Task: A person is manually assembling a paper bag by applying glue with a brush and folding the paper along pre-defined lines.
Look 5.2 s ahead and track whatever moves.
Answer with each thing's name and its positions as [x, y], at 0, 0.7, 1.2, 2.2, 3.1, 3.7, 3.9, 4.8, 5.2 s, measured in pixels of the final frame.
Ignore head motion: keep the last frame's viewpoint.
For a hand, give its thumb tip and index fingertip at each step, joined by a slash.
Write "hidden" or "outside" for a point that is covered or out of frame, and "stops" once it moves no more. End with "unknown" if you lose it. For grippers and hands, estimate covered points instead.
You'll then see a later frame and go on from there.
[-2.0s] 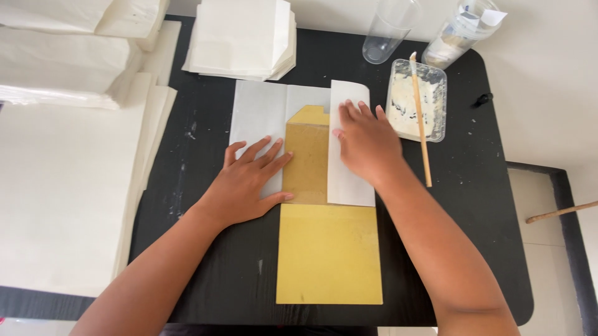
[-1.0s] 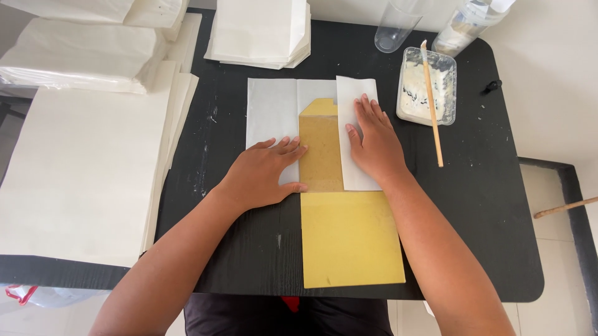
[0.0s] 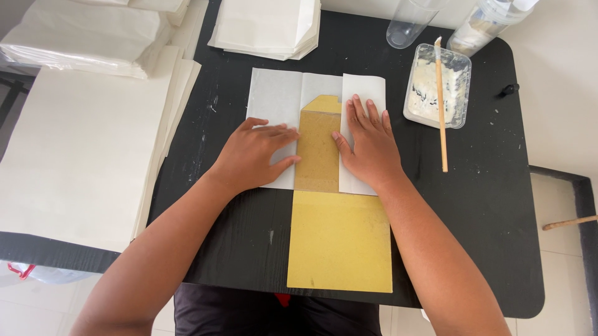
white paper bag sheet: [316, 131] [317, 132] [315, 132] [321, 132] [341, 132] stops
left hand: [296, 158]/[300, 134] [304, 92]/[291, 75] [309, 82]/[292, 70] [290, 196]/[281, 159] [311, 176]/[326, 133] [351, 184]/[354, 150] [364, 208]/[355, 151] [352, 151]/[352, 124] [359, 103]/[354, 82]
right hand: [334, 133]/[347, 104] [336, 133]/[349, 106] [338, 132]/[351, 102] [335, 131]/[348, 103] [356, 120]/[358, 99] stops

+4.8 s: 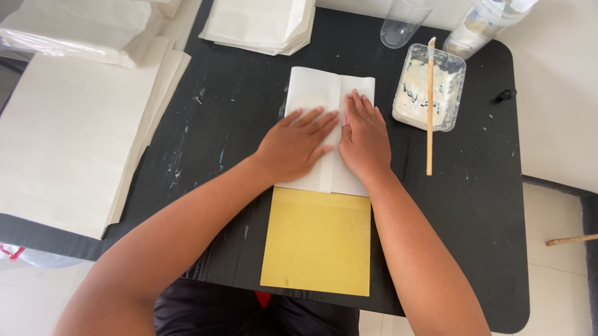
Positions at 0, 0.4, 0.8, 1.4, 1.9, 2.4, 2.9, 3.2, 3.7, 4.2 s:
left hand: [334, 150]/[337, 123] [345, 102]/[343, 81] [327, 186]/[337, 150] [337, 125]/[346, 100] [341, 140]/[347, 102] [327, 196]/[341, 168] [335, 106]/[341, 86] [338, 104]/[341, 78] [327, 191]/[344, 157] [336, 132]/[345, 114]
right hand: [345, 120]/[347, 98] [345, 118]/[346, 97] [345, 120]/[347, 97] [347, 119]/[350, 97] [348, 121]/[349, 97] [349, 121]/[349, 98] [322, 133]/[348, 100] [314, 179]/[344, 98] [342, 118]/[346, 99] [343, 116]/[348, 99]

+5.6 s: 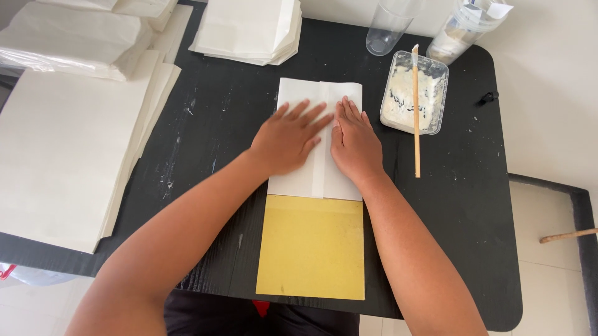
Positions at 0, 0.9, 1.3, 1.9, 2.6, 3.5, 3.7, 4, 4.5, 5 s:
left hand: [319, 138]/[332, 115] [315, 137]/[310, 105] [302, 123]/[300, 104] [299, 115]/[291, 106] [301, 110]/[291, 101] [298, 112]/[294, 96] [299, 112]/[300, 100] [290, 123]/[307, 117] [337, 142]/[324, 116] [332, 127]/[328, 128]
right hand: [336, 123]/[338, 105] [331, 121]/[353, 101] [337, 119]/[341, 106] [331, 119]/[348, 110] [332, 116]/[348, 110] [334, 115]/[348, 106] [334, 117]/[341, 110] [338, 131]/[328, 120] [358, 127]/[348, 93] [360, 122]/[355, 91]

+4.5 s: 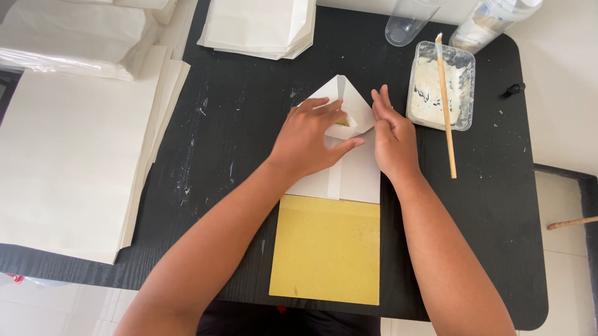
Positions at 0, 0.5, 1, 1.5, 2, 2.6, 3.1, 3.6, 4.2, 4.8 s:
yellow cardboard template: [328, 237] [328, 237] [328, 237] [337, 241] stops
left hand: [362, 145]/[347, 116] [356, 129]/[350, 129] [353, 137]/[341, 140] [350, 143]/[337, 138] [344, 141]/[332, 131] [345, 138]/[335, 130] [352, 152]/[336, 148] [338, 132]/[333, 105] [336, 146]/[338, 121] [328, 142]/[336, 127]
right hand: [382, 127]/[371, 91] [383, 122]/[378, 88] [378, 124]/[375, 93] [364, 117]/[366, 98] [363, 118]/[366, 100] [361, 117]/[364, 98] [363, 119]/[364, 94] [344, 126]/[345, 103] [342, 127]/[345, 100] [354, 118]/[353, 93]

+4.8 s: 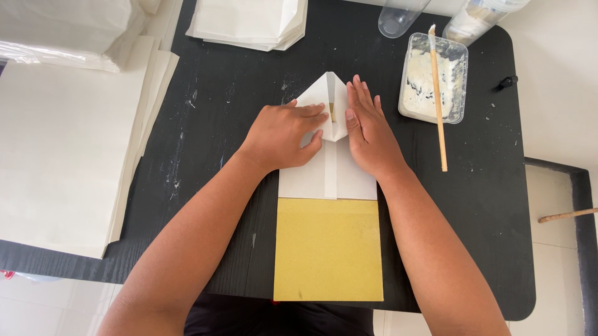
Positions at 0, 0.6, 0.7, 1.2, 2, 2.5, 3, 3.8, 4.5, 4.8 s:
left hand: [319, 134]/[327, 118] [323, 157]/[333, 145] [324, 157]/[333, 140] [319, 156]/[323, 151] [337, 152]/[334, 144] [331, 152]/[333, 145] [327, 154]/[329, 136] [336, 139]/[342, 114] [348, 155]/[355, 86] [347, 158]/[356, 86]
right hand: [346, 109]/[345, 84] [334, 123]/[338, 95] [335, 123]/[340, 94] [331, 133]/[340, 99] [341, 129]/[339, 105] [336, 133]/[339, 104] [329, 141]/[339, 105] [322, 153]/[340, 103] [360, 118]/[366, 95] [341, 126]/[355, 100]

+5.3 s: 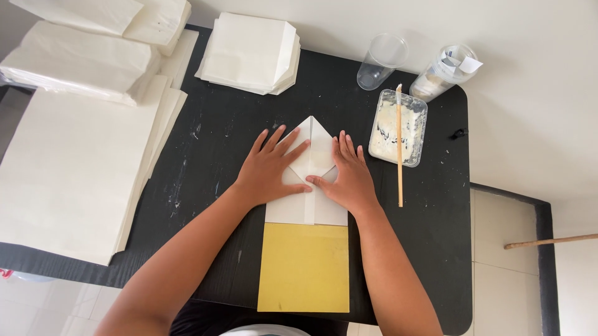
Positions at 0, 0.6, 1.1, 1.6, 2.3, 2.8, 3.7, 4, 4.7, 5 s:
white paper bag sheet: [308, 175] [309, 176] [309, 176] [307, 174] [306, 175] [306, 176] [305, 176] [306, 176] [298, 168] [297, 166]
yellow cardboard template: [305, 257] [305, 257] [305, 257] [295, 253] [290, 255] [289, 255] [289, 255] [289, 255] [277, 249] [278, 247]
left hand: [311, 191]/[309, 143] [327, 161]/[325, 122] [291, 177]/[307, 155] [280, 151]/[293, 150] [296, 172]/[300, 162] [302, 163]/[303, 156] [301, 162]/[301, 159] [302, 161]/[301, 144] [302, 148]/[283, 112] [297, 148]/[282, 110]
right hand: [306, 178]/[333, 140] [303, 183]/[333, 141] [305, 187]/[309, 158] [312, 176]/[306, 174] [307, 172]/[303, 173] [309, 152]/[310, 147] [319, 149]/[321, 156] [325, 150]/[338, 146] [318, 148]/[328, 135] [312, 151]/[329, 126]

